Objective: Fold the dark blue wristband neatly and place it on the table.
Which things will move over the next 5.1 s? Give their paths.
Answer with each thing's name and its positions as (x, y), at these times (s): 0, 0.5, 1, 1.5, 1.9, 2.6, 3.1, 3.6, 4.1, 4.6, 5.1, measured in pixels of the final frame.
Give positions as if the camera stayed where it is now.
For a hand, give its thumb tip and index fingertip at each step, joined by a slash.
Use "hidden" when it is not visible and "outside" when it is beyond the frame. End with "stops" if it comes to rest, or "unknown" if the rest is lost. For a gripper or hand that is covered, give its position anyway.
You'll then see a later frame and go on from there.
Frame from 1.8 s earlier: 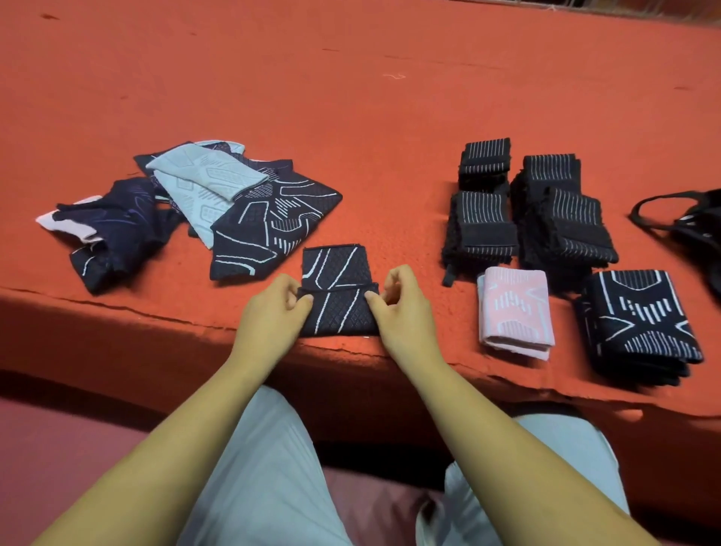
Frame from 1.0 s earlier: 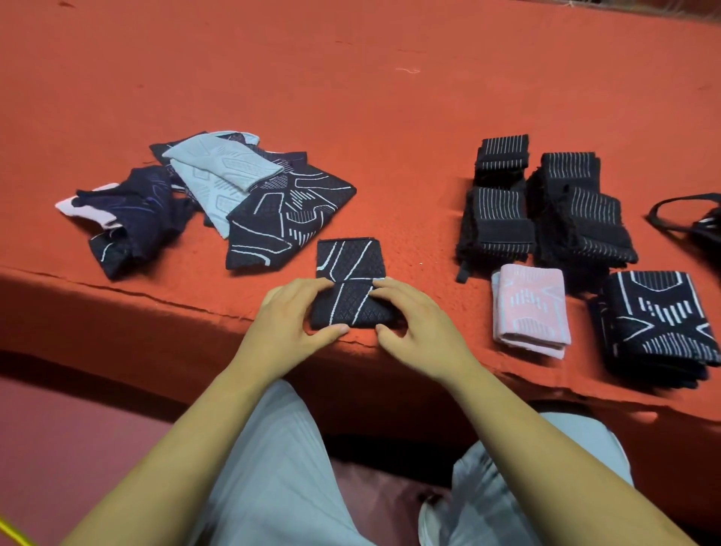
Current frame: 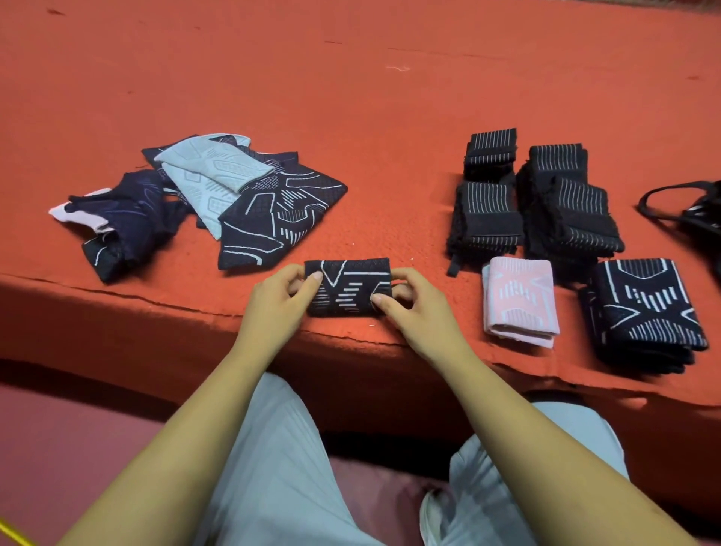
dark blue wristband with white lines: (348, 287) (354, 283) (378, 255) (509, 257) (532, 283) stops
dark blue wristband with white lines: (266, 225) (266, 225) (266, 225) (266, 225) (266, 225) (266, 225) (293, 224) (334, 255) (396, 221) (384, 254) (372, 256)
dark blue wristband with white lines: (312, 189) (312, 189) (312, 189) (312, 189) (312, 189) (312, 189) (306, 195) (311, 212) (311, 226) stops
left hand: (318, 274)/(303, 295) (327, 259)/(310, 270) (364, 235)/(350, 231) (484, 236)/(473, 225) (510, 290)/(512, 269) (301, 250)/(294, 236) (298, 248)/(302, 246) (309, 271)/(330, 253) (322, 281)/(323, 257) (361, 278)/(365, 272) (356, 245)/(355, 229)
right hand: (376, 298)/(381, 281) (380, 290)/(373, 283) (405, 267)/(415, 240) (527, 235)/(523, 239) (545, 283)/(562, 279) (406, 255)/(409, 242) (319, 274)/(318, 221) (367, 278)/(364, 271) (430, 188)/(422, 202) (396, 189)/(400, 194) (383, 263)/(408, 226)

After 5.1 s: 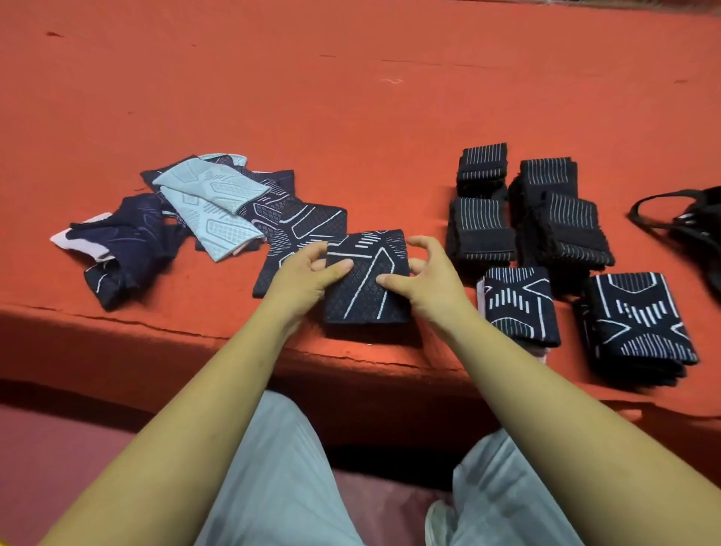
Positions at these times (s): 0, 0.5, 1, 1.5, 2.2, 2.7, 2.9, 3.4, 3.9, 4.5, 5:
dark blue wristband with white lines: (367, 277) (376, 302) (370, 306) (371, 304) (373, 302) (372, 299) (372, 299) (372, 296) (376, 301) stops
left hand: (351, 266)/(350, 250) (357, 347)/(363, 298) (346, 346)/(361, 313) (343, 314)/(338, 331) (345, 305)/(329, 297) (358, 345)/(350, 304) (361, 342)/(352, 294) (357, 328)/(348, 295) (347, 328)/(351, 308) (344, 294)/(333, 288) (351, 279)/(334, 286)
right hand: (378, 283)/(402, 246) (391, 316)/(398, 310) (399, 349)/(390, 313) (399, 326)/(396, 332) (401, 329)/(398, 319) (397, 349)/(393, 314) (396, 344)/(390, 310) (391, 340)/(384, 307) (397, 328)/(393, 316) (405, 309)/(418, 315) (397, 316)/(397, 301)

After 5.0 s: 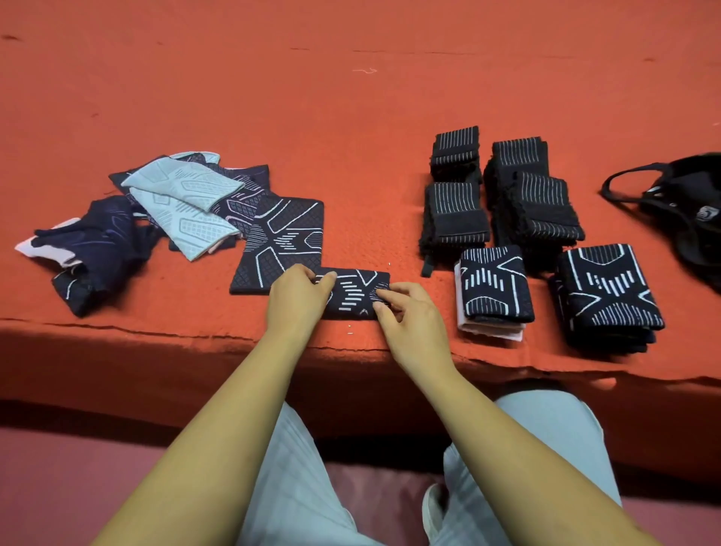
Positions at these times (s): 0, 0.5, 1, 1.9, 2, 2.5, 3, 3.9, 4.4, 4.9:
dark blue wristband with white lines: (353, 294) (366, 267) (443, 247) (495, 271) (489, 267) (501, 270) stops
dark blue wristband with white lines: (282, 242) (282, 242) (282, 242) (282, 242) (282, 242) (282, 242) (285, 246) (290, 273) stops
left hand: (329, 270)/(314, 277) (352, 248)/(338, 253) (437, 215)/(424, 208) (477, 272)/(480, 266) (469, 266)/(472, 259) (271, 288)/(264, 270) (257, 298)/(255, 269) (248, 284)/(261, 286) (255, 285)/(245, 284) (275, 310)/(266, 288)
right hand: (377, 303)/(377, 289) (389, 283)/(395, 274) (475, 232)/(466, 241) (524, 277)/(536, 267) (525, 266)/(535, 251) (338, 287)/(343, 268) (317, 291)/(314, 285) (321, 281)/(313, 278) (327, 288)/(324, 286) (304, 315)/(314, 279)

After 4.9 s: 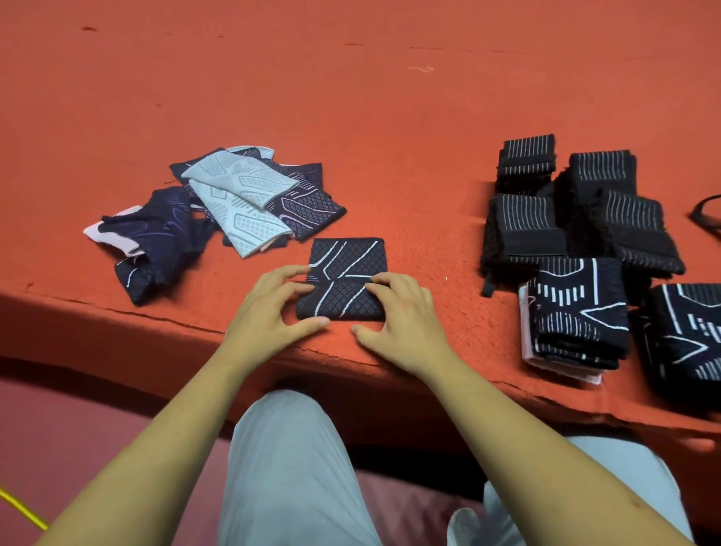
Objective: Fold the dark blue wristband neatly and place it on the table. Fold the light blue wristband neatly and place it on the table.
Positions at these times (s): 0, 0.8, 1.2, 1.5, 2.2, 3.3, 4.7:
dark blue wristband with white lines: (345, 278) (345, 290) (349, 300) (352, 300) (363, 285) (593, 300) (591, 298)
light blue wristband: (240, 220) (240, 220) (240, 220) (240, 220) (240, 220) (240, 220) (247, 205)
left hand: (326, 319)/(316, 294) (311, 305)/(321, 301) (315, 278)/(304, 307) (316, 279)/(303, 293) (352, 248)/(329, 255) (566, 299)/(560, 283) (251, 218)/(242, 221)
right hand: (355, 327)/(366, 289) (378, 298)/(373, 290) (382, 293)/(394, 282) (386, 292)/(394, 291) (401, 292)/(401, 285) (614, 300)/(628, 287) (340, 264)/(350, 238)

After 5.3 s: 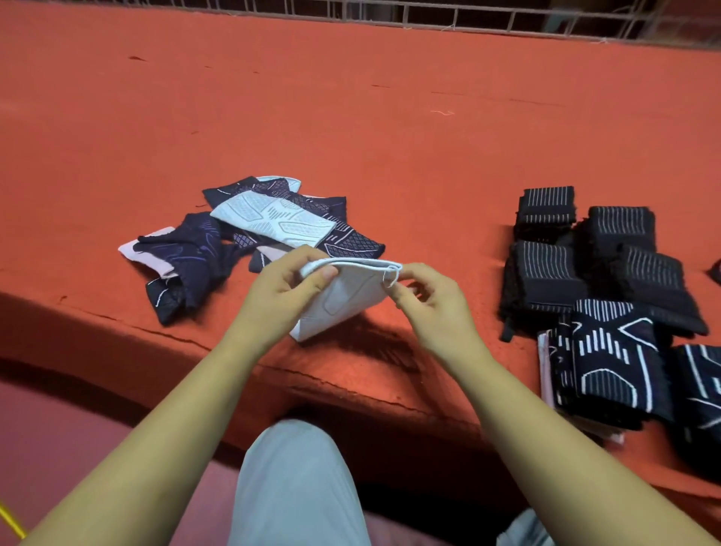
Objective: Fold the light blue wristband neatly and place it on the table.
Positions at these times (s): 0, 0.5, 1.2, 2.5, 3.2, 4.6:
light blue wristband: (344, 289) (410, 263) (409, 351) (405, 350) (413, 360) (459, 336)
left hand: (333, 273)/(337, 276) (374, 250)/(406, 230) (377, 376)/(391, 381) (392, 387)/(387, 350) (388, 378)/(389, 341) (463, 302)/(449, 286)
right hand: (387, 283)/(381, 282) (446, 248)/(445, 250) (429, 383)/(421, 374) (413, 409)/(420, 361) (443, 375)/(436, 370) (469, 349)/(466, 357)

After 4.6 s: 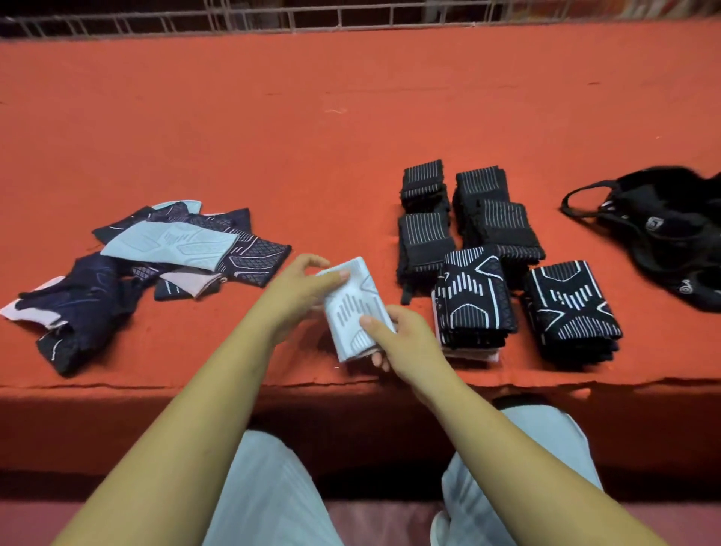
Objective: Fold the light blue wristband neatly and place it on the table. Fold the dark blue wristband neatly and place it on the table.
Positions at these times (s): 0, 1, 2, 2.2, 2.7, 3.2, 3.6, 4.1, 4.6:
light blue wristband: (355, 308) (330, 288) (344, 286) stops
dark blue wristband with pink pattern: (250, 257) (250, 257) (223, 273) (238, 299) (248, 314) (244, 309) (249, 320) (250, 318) (253, 313)
left hand: (349, 277)/(337, 267) (262, 287)/(261, 276) (199, 297)/(194, 284) (200, 279)/(201, 290) (215, 294)/(206, 288) (253, 350)/(262, 330) (232, 329)/(245, 335) (232, 323)/(231, 329) (242, 335)/(238, 321)
right hand: (363, 318)/(364, 325) (335, 277)/(340, 268) (251, 290)/(259, 285) (258, 342)/(264, 336) (294, 340)/(282, 328) (296, 335)/(280, 322) (287, 324)/(276, 321) stops

